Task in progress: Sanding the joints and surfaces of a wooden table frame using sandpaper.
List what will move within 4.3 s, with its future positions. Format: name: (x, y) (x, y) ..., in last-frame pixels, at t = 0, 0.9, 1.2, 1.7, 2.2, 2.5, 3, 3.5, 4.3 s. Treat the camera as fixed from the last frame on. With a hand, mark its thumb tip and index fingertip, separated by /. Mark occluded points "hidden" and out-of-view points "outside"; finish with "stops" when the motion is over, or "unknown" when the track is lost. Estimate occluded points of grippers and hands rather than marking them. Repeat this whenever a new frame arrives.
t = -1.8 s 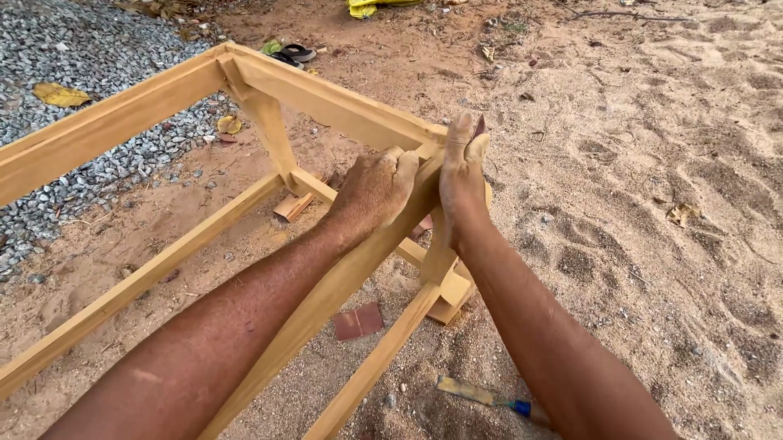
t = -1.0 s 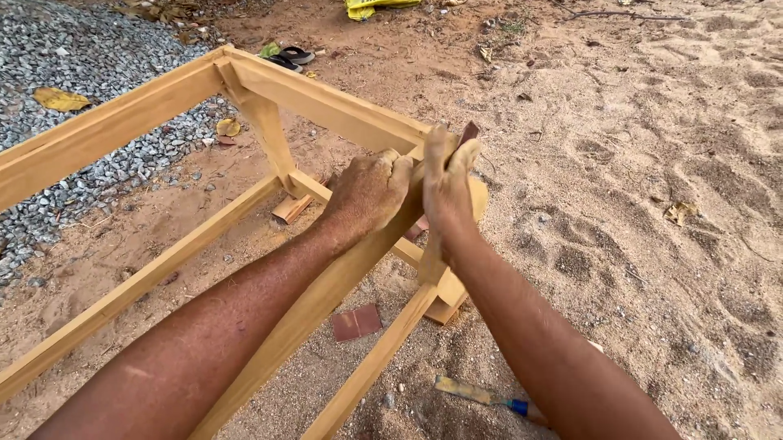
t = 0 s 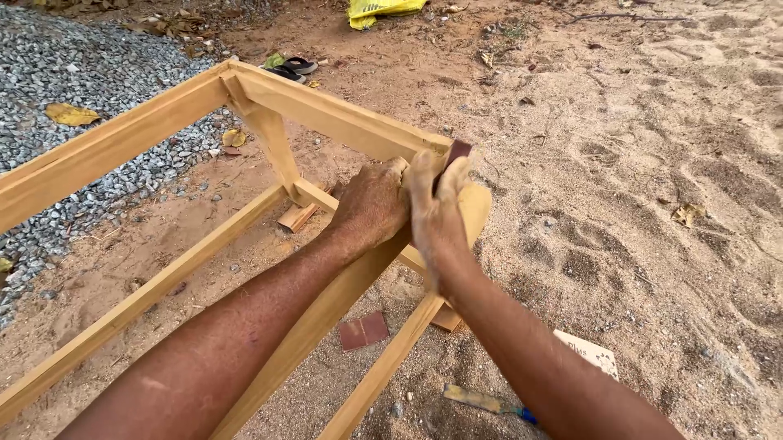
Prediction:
folded maroon sandpaper piece: (456, 154) (447, 161) (444, 169) (462, 152) (465, 141) (470, 142) (440, 164) (446, 168) (440, 165)
left hand: (418, 174)/(401, 186) (400, 171)/(394, 183) (407, 181)/(396, 184) (405, 178)/(395, 183) (410, 174)/(396, 187) (414, 179)/(400, 188) (422, 188)/(406, 201) (418, 189)/(402, 197) (415, 189)/(400, 197)
right hand: (426, 156)/(459, 159) (425, 161)/(470, 158) (419, 169)/(471, 162) (425, 161)/(464, 162) (422, 142)/(470, 153) (431, 138)/(481, 154) (401, 166)/(448, 165) (433, 145)/(458, 160) (419, 142)/(444, 163)

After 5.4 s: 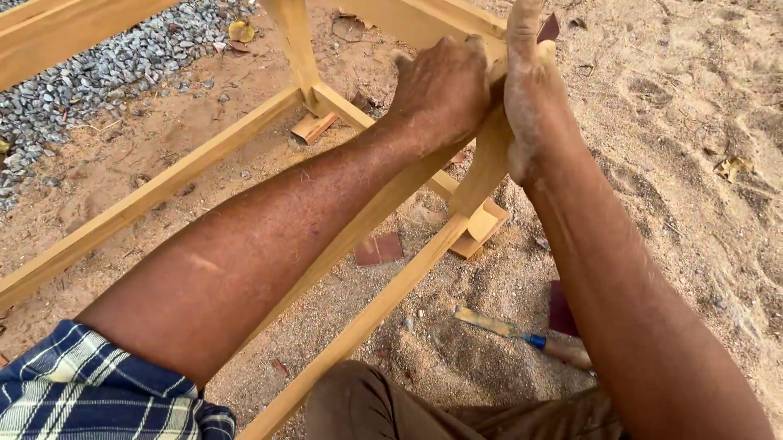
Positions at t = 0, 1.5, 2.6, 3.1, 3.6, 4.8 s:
folded maroon sandpaper piece: (548, 31) hidden (536, 78) (535, 64) hidden (579, 28)
left hand: (503, 92)/(470, 86) (482, 77)/(471, 76) (501, 75)/(474, 80) (504, 70)/(483, 66) (495, 76)/(469, 79) (496, 64)/(475, 74)
right hand: (532, 20)/(514, 71) (574, 5)/(539, 51) (590, 9)/(541, 45) outside/(546, 49) (580, 30)/(515, 77) (544, 33)/(556, 60)

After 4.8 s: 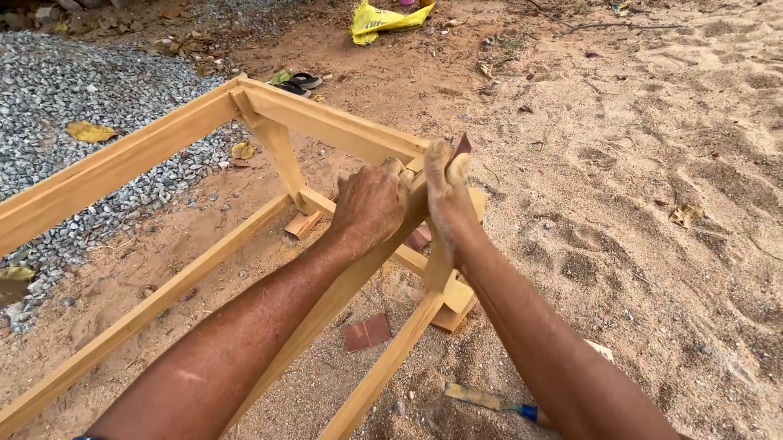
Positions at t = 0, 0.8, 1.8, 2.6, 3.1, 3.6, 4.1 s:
folded maroon sandpaper piece: (462, 148) (453, 165) (530, 313) (524, 312) (515, 313) (511, 314) (511, 323)
left hand: (408, 179)/(397, 186) (407, 187)/(388, 189) (486, 187)/(493, 146) (471, 264)/(477, 216) (477, 264)/(480, 180) (435, 241)/(447, 183) (455, 269)/(466, 190)
right hand: (427, 161)/(462, 165) (422, 174)/(459, 167) (541, 324)/(533, 318) (535, 325)/(527, 318) (526, 325)/(518, 319) (523, 325)/(515, 318) (522, 335)/(515, 328)

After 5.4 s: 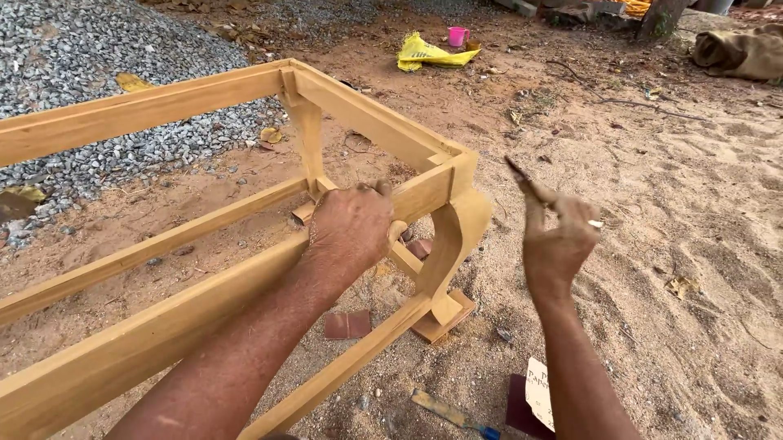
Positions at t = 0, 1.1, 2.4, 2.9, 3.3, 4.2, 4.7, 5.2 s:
folded maroon sandpaper piece: (524, 178) (649, 217) (486, 284) (479, 296) (481, 289) (483, 292) (481, 297) (502, 259)
left hand: (399, 234)/(373, 189) (406, 230)/(375, 197) (452, 266)/(471, 195) (454, 254)/(481, 181) (432, 245)/(461, 191) (437, 248)/(464, 202) (432, 212)/(457, 171) (444, 182)/(423, 161)
right hand: (527, 192)/(531, 197) (596, 223)/(595, 213) (495, 303)/(498, 296) (490, 312)/(493, 305) (494, 307)/(495, 301) (501, 303)/(496, 295) (500, 303)/(495, 295) (511, 263)/(509, 254)

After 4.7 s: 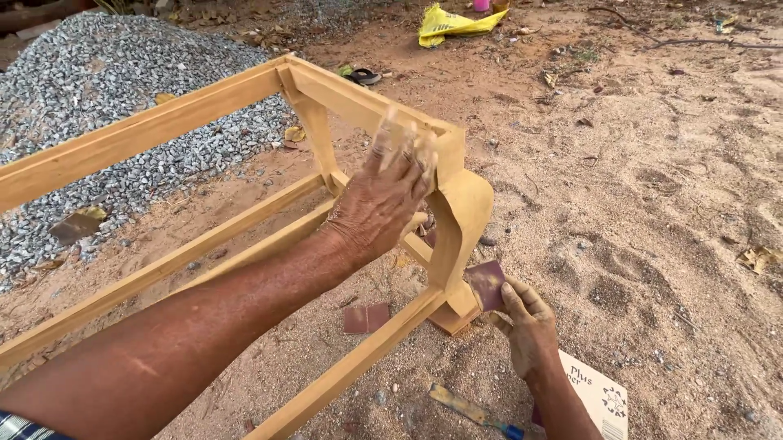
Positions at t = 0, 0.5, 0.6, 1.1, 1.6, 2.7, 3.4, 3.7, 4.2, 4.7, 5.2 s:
folded maroon sandpaper piece: (487, 286) (499, 245) (497, 213) (424, 148) (416, 155) (448, 145) (480, 137) (463, 145) (451, 146) (443, 143) (445, 136)
left hand: (413, 201)/(434, 154) (421, 168)/(405, 147) (420, 162)/(405, 149) (409, 136)/(399, 156) (401, 139)/(402, 155) (396, 141)/(397, 151) (400, 133)/(393, 149) (397, 132)/(394, 148) (400, 136)/(393, 148) stops
right hand: (508, 292)/(503, 283) (508, 249)/(508, 240) (500, 221)/(502, 208) (418, 174)/(432, 152) (406, 173)/(426, 151) (434, 178)/(444, 170) (478, 151)/(481, 136) (462, 154)/(487, 126) (450, 156)/(457, 145) (438, 150)/(440, 144) (441, 132)/(445, 130)

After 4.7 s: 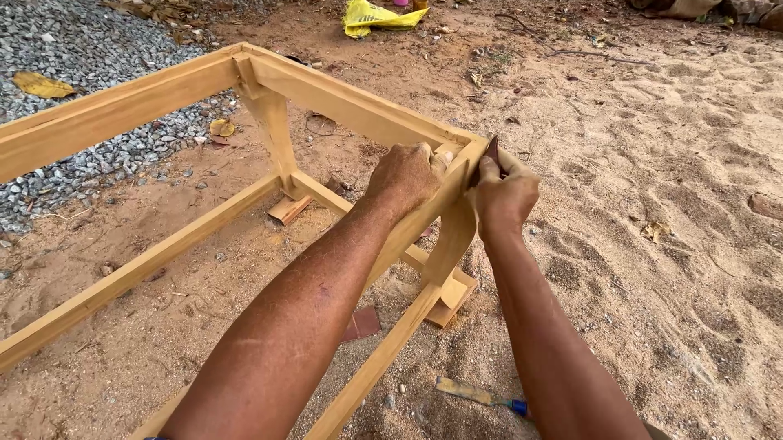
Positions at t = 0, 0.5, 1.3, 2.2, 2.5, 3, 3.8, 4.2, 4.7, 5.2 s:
left hand: (448, 156)/(425, 163) (448, 157)/(426, 163) (446, 157)/(427, 166) (439, 160)/(423, 163) (443, 154)/(426, 167) (442, 155)/(424, 165) (440, 156)/(426, 164) (437, 157)/(428, 170) (440, 173)/(438, 162) (431, 171)/(431, 168)
right hand: (483, 166)/(481, 159) (489, 149)/(489, 146) (488, 150)/(486, 148) (487, 156)/(485, 155) (489, 152)/(486, 150) (484, 156)/(480, 156) stops

